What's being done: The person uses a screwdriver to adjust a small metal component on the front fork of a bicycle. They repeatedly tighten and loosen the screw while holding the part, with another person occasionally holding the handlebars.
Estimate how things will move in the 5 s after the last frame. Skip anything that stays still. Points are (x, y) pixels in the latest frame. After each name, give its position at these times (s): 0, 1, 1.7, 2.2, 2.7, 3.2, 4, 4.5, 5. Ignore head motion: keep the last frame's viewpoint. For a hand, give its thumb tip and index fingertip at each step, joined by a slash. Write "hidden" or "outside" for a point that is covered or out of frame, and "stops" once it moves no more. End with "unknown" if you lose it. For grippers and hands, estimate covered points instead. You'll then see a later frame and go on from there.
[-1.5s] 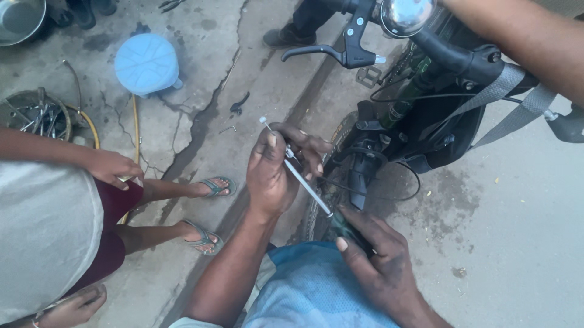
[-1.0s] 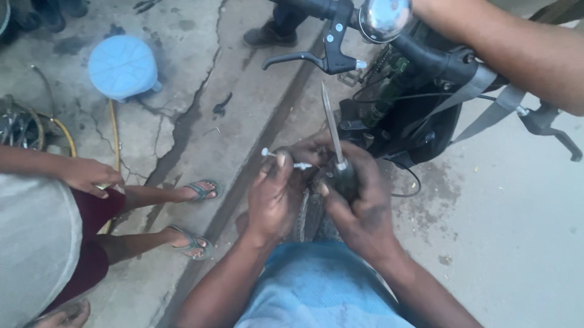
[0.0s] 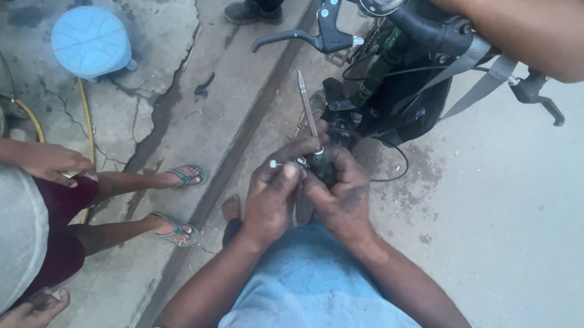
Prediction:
green-handled screwdriver: (318, 149) (339, 169) (343, 184) (339, 187) (357, 181) (325, 181) (320, 186) (323, 185) (315, 237)
black brake cable: (406, 170) (412, 169) (413, 179) (410, 174) (413, 175) (413, 180) (393, 178) stops
small silver cable fitting: (301, 163) (311, 190) (306, 209) (303, 215) (297, 210) (314, 224) (312, 222) (307, 218) hidden
left hand: (293, 168)/(314, 144) (311, 203)/(324, 175) (309, 222)/(318, 195) (307, 227)/(318, 203) (288, 211)/(314, 210) (305, 223)/(329, 221) (302, 213)/(319, 220) (300, 209)/(312, 221) (304, 231)/(301, 235)
right hand: (303, 173)/(310, 158) (323, 195)/(333, 185) (330, 210)/(334, 199) (330, 213)/(334, 213) (339, 210)/(335, 196) (320, 213)/(312, 180) (313, 216)/(312, 207) (307, 211)/(312, 204) (309, 236)/(310, 223)

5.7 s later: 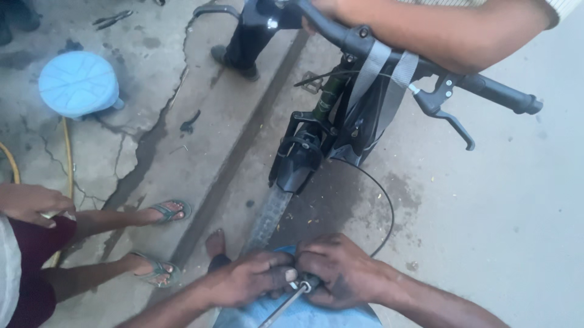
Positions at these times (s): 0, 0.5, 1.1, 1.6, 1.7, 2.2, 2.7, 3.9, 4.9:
green-handled screwdriver: (303, 288) hidden hidden hidden hidden (335, 254) (334, 254) (364, 227) (301, 243)
black brake cable: (392, 219) (373, 237) (368, 230) (364, 231) (368, 242) (353, 206) (364, 210) (365, 208) (360, 220)
small silver cable fitting: hidden hidden hidden hidden hidden (295, 258) (294, 250) (260, 197) (249, 198)
left hand: (291, 276)/(290, 286) (280, 273)/(280, 281) (292, 250)/(295, 259) (286, 212)/(295, 220) (284, 215)/(295, 223) (284, 241)/(307, 261) (281, 237)/(297, 248) (248, 193)/(272, 183) (231, 191)/(248, 176)
right hand: (303, 288)/(310, 276) (286, 260)/(290, 249) (282, 246)/(283, 235) (295, 238)/(294, 227) (300, 245)/(298, 232) (300, 257)/(291, 232) (301, 254)/(301, 235) (351, 246)/(360, 214) (321, 274)/(317, 246)

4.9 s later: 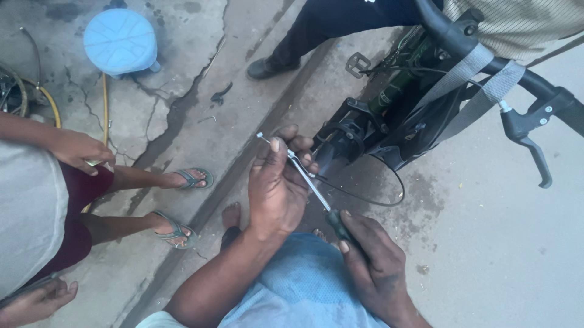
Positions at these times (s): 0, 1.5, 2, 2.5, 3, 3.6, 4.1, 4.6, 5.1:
green-handled screwdriver: (329, 210) (315, 199) (314, 204) (313, 204) (303, 200) (315, 188) (313, 183) (308, 183) (347, 177)
black brake cable: (402, 194) (406, 190) (403, 177) (407, 178) (398, 172) (396, 177) (398, 180) (397, 180) (402, 186)
small silver cable fitting: (290, 154) (277, 141) (266, 143) (271, 145) hidden hidden (261, 129) (261, 130) (271, 134)
left hand: (274, 143)/(292, 132) (256, 122)/(287, 128) (242, 131)/(276, 133) (250, 133)/(282, 139) (280, 123)/(282, 137) (285, 123)/(283, 143) (243, 110)/(275, 120) (239, 112)/(276, 118) (252, 116)/(286, 113)
right hand: (344, 243)/(346, 215) (328, 228)/(328, 196) (327, 230)/(329, 197) (328, 230)/(328, 199) (322, 215)/(303, 200) (326, 218)/(323, 180) (332, 209)/(326, 187) (325, 208)/(321, 187) (329, 208)/(337, 191)

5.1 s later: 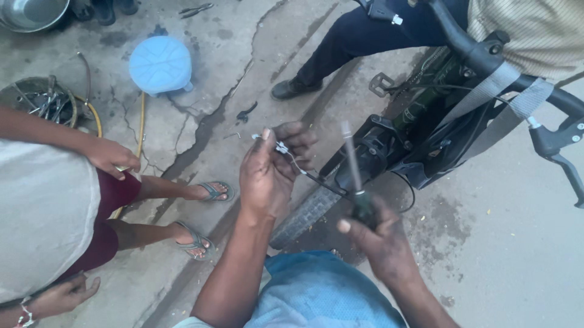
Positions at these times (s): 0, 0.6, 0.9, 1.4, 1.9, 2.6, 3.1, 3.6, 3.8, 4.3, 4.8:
green-handled screwdriver: (359, 190) (339, 158) (352, 160) (332, 147) (344, 150) (377, 152) (352, 202) (358, 219) (357, 228) (359, 249) (365, 254)
black brake cable: (413, 200) (413, 204) (411, 200) (405, 233) (374, 225) (422, 217) (423, 210) (420, 200) (424, 195) (410, 169) (400, 169)
small silver cable fitting: (282, 148) (317, 165) (318, 165) (336, 183) hidden hidden (328, 185) (339, 217) (337, 234) (325, 245) (312, 258)
left hand: (264, 130)/(297, 127) (301, 156)/(336, 144) (311, 168)/(331, 154) (332, 182)/(345, 180) (328, 173)/(333, 170) (335, 180)/(337, 174) (322, 176)/(327, 173) (333, 229)/(342, 211) (327, 250)/(334, 225) (317, 264)/(314, 251) (314, 275)/(301, 257)
right hand: (339, 221)/(348, 204) (321, 175)/(326, 171) (331, 181)/(336, 170) (329, 172)/(330, 167) (336, 168)/(339, 163) (354, 166)/(354, 166) (337, 215)/(340, 205) (345, 231)/(350, 227) (357, 242)/(354, 234) (350, 260)/(364, 245) (353, 263)/(367, 255)

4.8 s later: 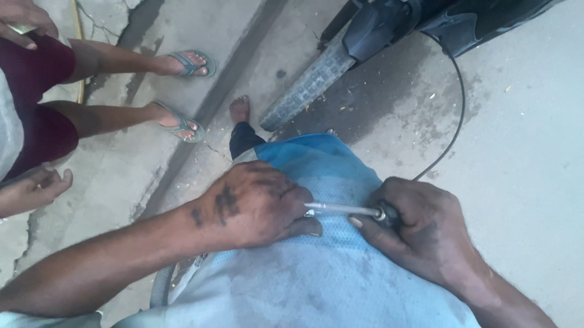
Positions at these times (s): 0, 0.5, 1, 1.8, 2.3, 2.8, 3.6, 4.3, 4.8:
green-handled screwdriver: (376, 213) (404, 196) (354, 201) (405, 186) (352, 247) (482, 165) (386, 192) (382, 172) (376, 145)
black brake cable: (463, 114) (493, 143) (515, 180) (515, 172) (522, 177) (533, 189) (506, 179) (545, 193) (517, 196)
small silver cable fitting: (310, 212) hidden hidden hidden hidden (358, 166) (328, 61) (357, 72) hidden
left hand: (311, 234)/(296, 210) (299, 196)/(276, 183) (308, 179)/(304, 173) (292, 208)/(286, 208) (300, 199)/(305, 190) (359, 182)/(360, 164) (313, 47)/(343, 66) (342, 63)/(368, 83) (365, 54)/(364, 75)
right hand: (358, 220)/(377, 214) (382, 202)/(395, 163) (342, 217)/(346, 167) (400, 217)/(371, 217) (347, 276)/(352, 255) (453, 174)/(429, 180) (370, 230)/(376, 171) (376, 202)/(390, 155) (377, 190)/(392, 139)

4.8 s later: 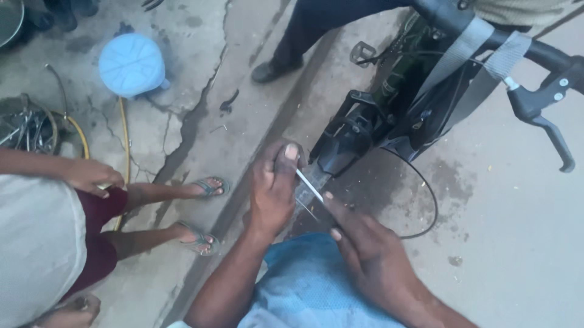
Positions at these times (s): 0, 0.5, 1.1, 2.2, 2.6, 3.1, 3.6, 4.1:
green-handled screwdriver: (321, 200) (320, 222) (317, 171) (330, 175) (331, 181) (341, 170) (353, 173) (361, 169)
black brake cable: (436, 210) (442, 216) (465, 193) (433, 204) (428, 203) (427, 210) (428, 217) (425, 216)
small silver cable fitting: hidden hidden hidden (300, 159) (302, 155) (307, 159) (230, 94) hidden
left hand: (292, 147)/(302, 156) (290, 149)/(299, 155) (279, 142)/(293, 156) (289, 149)/(311, 146) (294, 151)/(304, 148) (303, 151)/(308, 147) (217, 90)/(221, 99) (312, 187)/(324, 168)
right hand: (335, 232)/(328, 193) (329, 228)/(309, 204) (347, 209)/(326, 170) (308, 160)/(308, 147) (308, 171)/(313, 163) (315, 166)/(315, 161) (330, 172)/(327, 166) (336, 165)/(335, 159)

